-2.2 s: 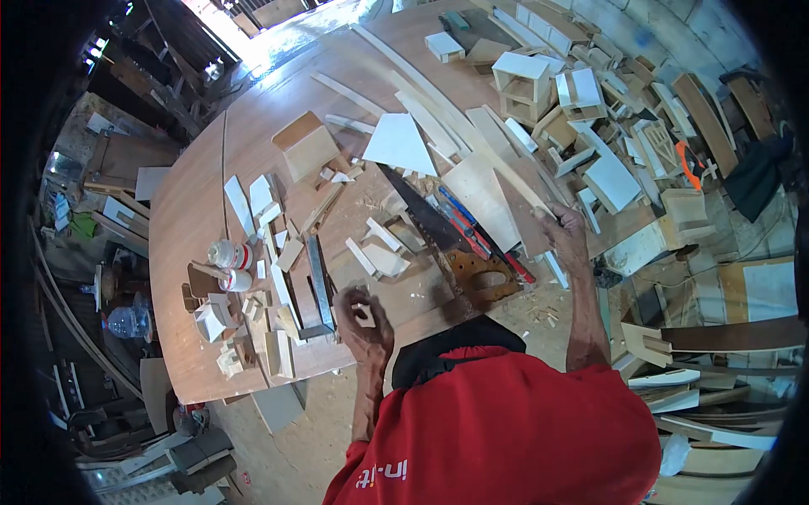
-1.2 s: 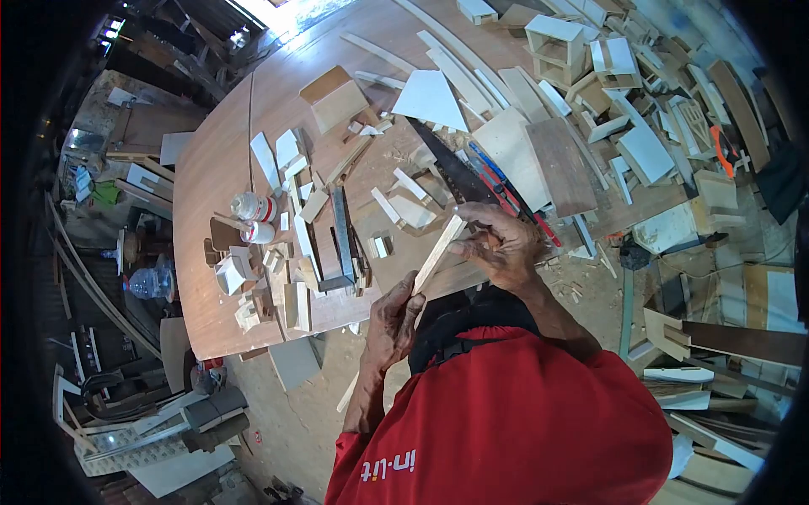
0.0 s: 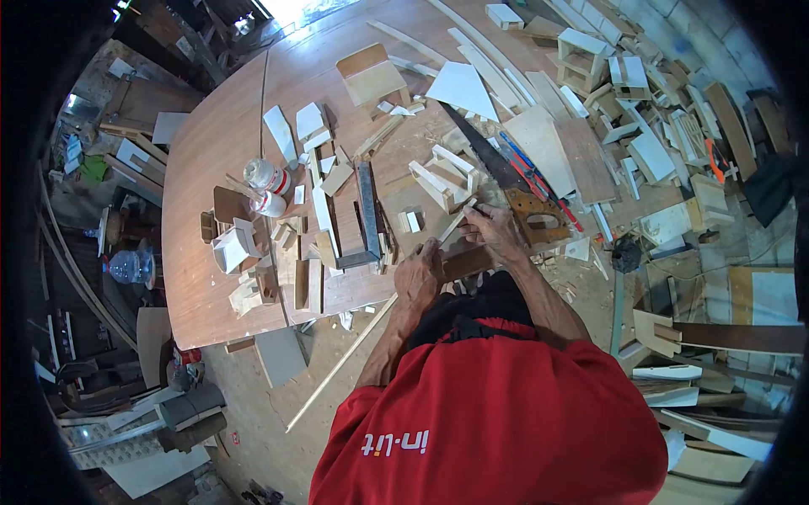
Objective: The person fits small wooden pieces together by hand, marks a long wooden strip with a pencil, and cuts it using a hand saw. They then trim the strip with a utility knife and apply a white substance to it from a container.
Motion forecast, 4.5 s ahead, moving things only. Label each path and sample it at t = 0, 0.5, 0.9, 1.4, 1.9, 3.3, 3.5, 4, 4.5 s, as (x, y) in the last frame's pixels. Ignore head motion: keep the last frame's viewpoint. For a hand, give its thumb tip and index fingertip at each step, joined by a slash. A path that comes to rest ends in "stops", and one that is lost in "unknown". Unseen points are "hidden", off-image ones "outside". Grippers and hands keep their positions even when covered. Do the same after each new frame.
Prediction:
long thin wooden strip: (384, 309) (383, 300) (384, 297) (378, 292) (378, 280) (403, 272) (403, 272) (402, 271) (401, 280)
brown rectangular board: (584, 160) (584, 160) (584, 160) (584, 160) (584, 160) (596, 148) (596, 152) stops
left hand: (436, 252)/(436, 249) (440, 245)/(435, 242) (439, 249)/(436, 239) (433, 242)/(432, 238) (435, 236)/(432, 234) (445, 245)/(445, 239) (444, 247)/(445, 239) (449, 244)/(449, 235) (453, 248)/(452, 239)
right hand: (467, 208)/(462, 215) (470, 206)/(464, 209) (473, 196)/(467, 204) (504, 181)/(509, 195) (525, 177)/(533, 172) (606, 174)/(613, 170) (604, 180)/(616, 171) (579, 206)/(580, 181) (569, 178)/(572, 163)

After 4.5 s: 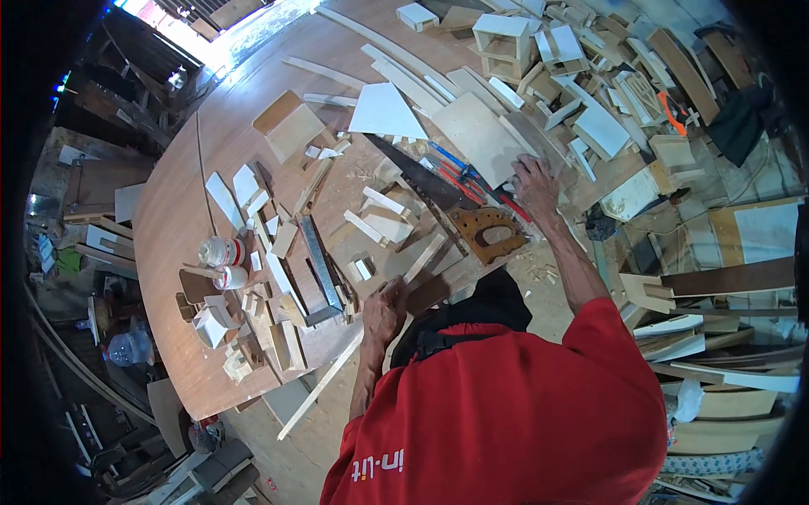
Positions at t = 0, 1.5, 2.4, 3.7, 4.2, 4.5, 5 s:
long thin wooden strip: (363, 332) (325, 390) (331, 384) (334, 335) (333, 328) (329, 328) (326, 328)
dark pencil: hidden (332, 287) (328, 279) (448, 252) (462, 252) (455, 243) (455, 234)
left hand: (404, 289)/(402, 279) (358, 348)/(356, 347) (369, 342)/(367, 336) (375, 294)/(375, 285) (376, 286)/(373, 276) stops
right hand: (513, 180)/(514, 164) (384, 281)/(387, 281) (341, 294)/(342, 281) (459, 252)/(453, 245) (470, 232)/(466, 247) (456, 230)/(459, 241) (453, 228)/(442, 232)

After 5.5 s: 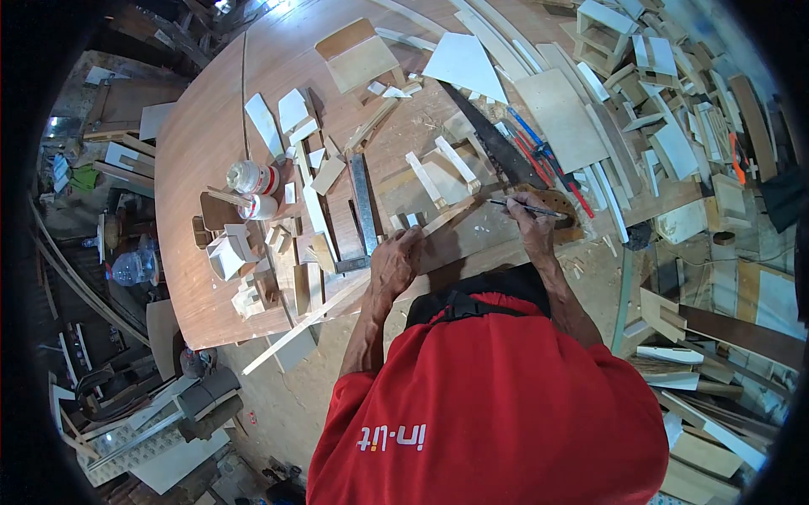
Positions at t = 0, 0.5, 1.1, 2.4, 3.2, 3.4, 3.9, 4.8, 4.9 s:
dark pencil: (526, 208) (514, 209) (496, 212) (485, 215) (485, 214) (485, 214) (484, 214) (511, 219) (527, 218)
right hand: (513, 200)/(506, 201) (499, 207)/(494, 204) (483, 212)/(480, 207) (475, 217)/(466, 207) (474, 216)/(467, 206) (475, 215)/(467, 207) (475, 216)/(466, 206) (494, 216)/(487, 214) (503, 214)/(494, 212)

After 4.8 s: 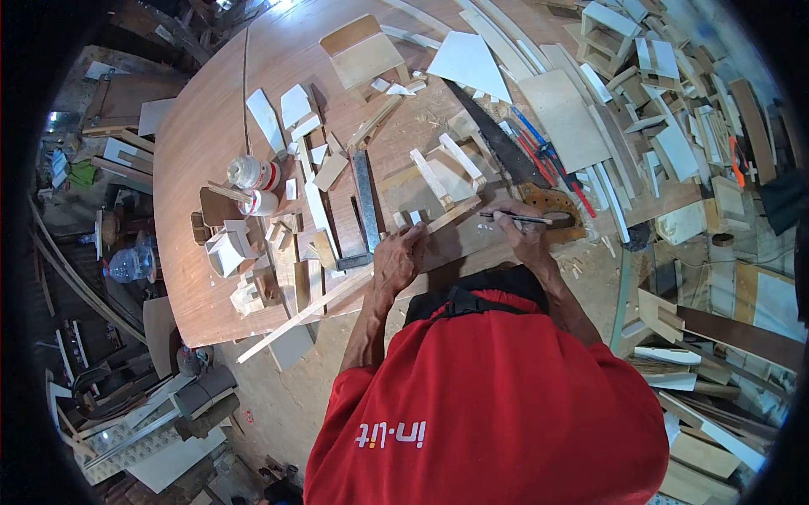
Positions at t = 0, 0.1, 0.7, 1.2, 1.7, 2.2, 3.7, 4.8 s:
long thin wooden strip: (360, 275) (360, 277) (364, 313) (358, 316) (352, 315) (352, 315) (395, 277) (414, 266)
small wooden frame with white legs: (447, 169) (447, 169) (447, 172) (445, 170) (404, 150) (394, 132) stops
dark pencil: (516, 217) (533, 216) (499, 210) (480, 189) (443, 151) (430, 127) (537, 244) (560, 236)
left hand: (426, 239)/(425, 231) (425, 241)/(424, 232) (405, 273)/(400, 274) (388, 274)/(385, 266) (382, 274)/(378, 268) (388, 273)/(386, 268) (444, 242)/(447, 230) (484, 230)/(482, 216)
right hand: (499, 214)/(491, 212) (507, 212)/(499, 210) (474, 205)/(491, 179) (442, 208)/(482, 169) (422, 179)/(442, 128) (422, 149)/(420, 103) (530, 229)/(529, 219) (555, 240)/(565, 223)

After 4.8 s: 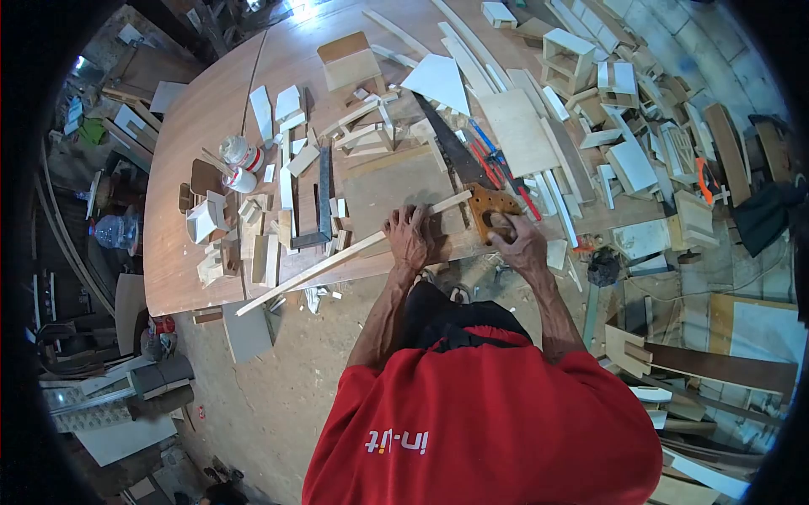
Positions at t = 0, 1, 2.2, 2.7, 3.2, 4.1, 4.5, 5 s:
long thin wooden strip: (358, 246) (349, 255) (335, 267) (334, 269) stops
dark pencil: (501, 231) (499, 223) (443, 198) stops
small wooden channel-shaped piece: (264, 259) (264, 259) (264, 259) (263, 248) (260, 250) (182, 236) stops
left hand: (427, 220)/(426, 208) (429, 224)/(429, 212) (284, 271)/(235, 271) (281, 265)/(237, 250) (278, 268)/(240, 256) (205, 244)/(176, 253) stops
right hand: (495, 233)/(507, 221) (490, 240)/(497, 214) (437, 205)/(439, 194) stops

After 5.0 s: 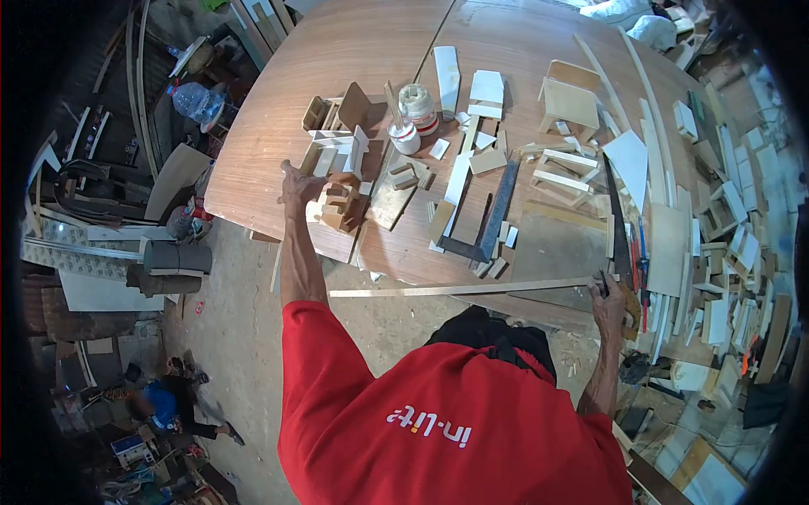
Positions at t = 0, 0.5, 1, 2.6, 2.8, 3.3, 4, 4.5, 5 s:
long thin wooden strip: (465, 289) (465, 289) (466, 289) (512, 287) (513, 287) stops
dark pencil: (603, 284) (603, 283) (603, 283) (712, 474) (708, 443) (686, 373) (648, 300) hidden hidden
small wooden channel-shaped piece: (316, 160) (293, 194) (308, 201) (348, 230) stops
left hand: (320, 179)/(283, 166) (304, 225)/(287, 200) (318, 212)/(279, 208) (582, 285)/(583, 277) (581, 287)/(583, 279) (581, 291)/(583, 281) (581, 294)/(583, 285) stops
right hand: (592, 286)/(596, 275) (594, 284)/(597, 276) (592, 286)/(598, 276) (711, 445)/(716, 451) unknown

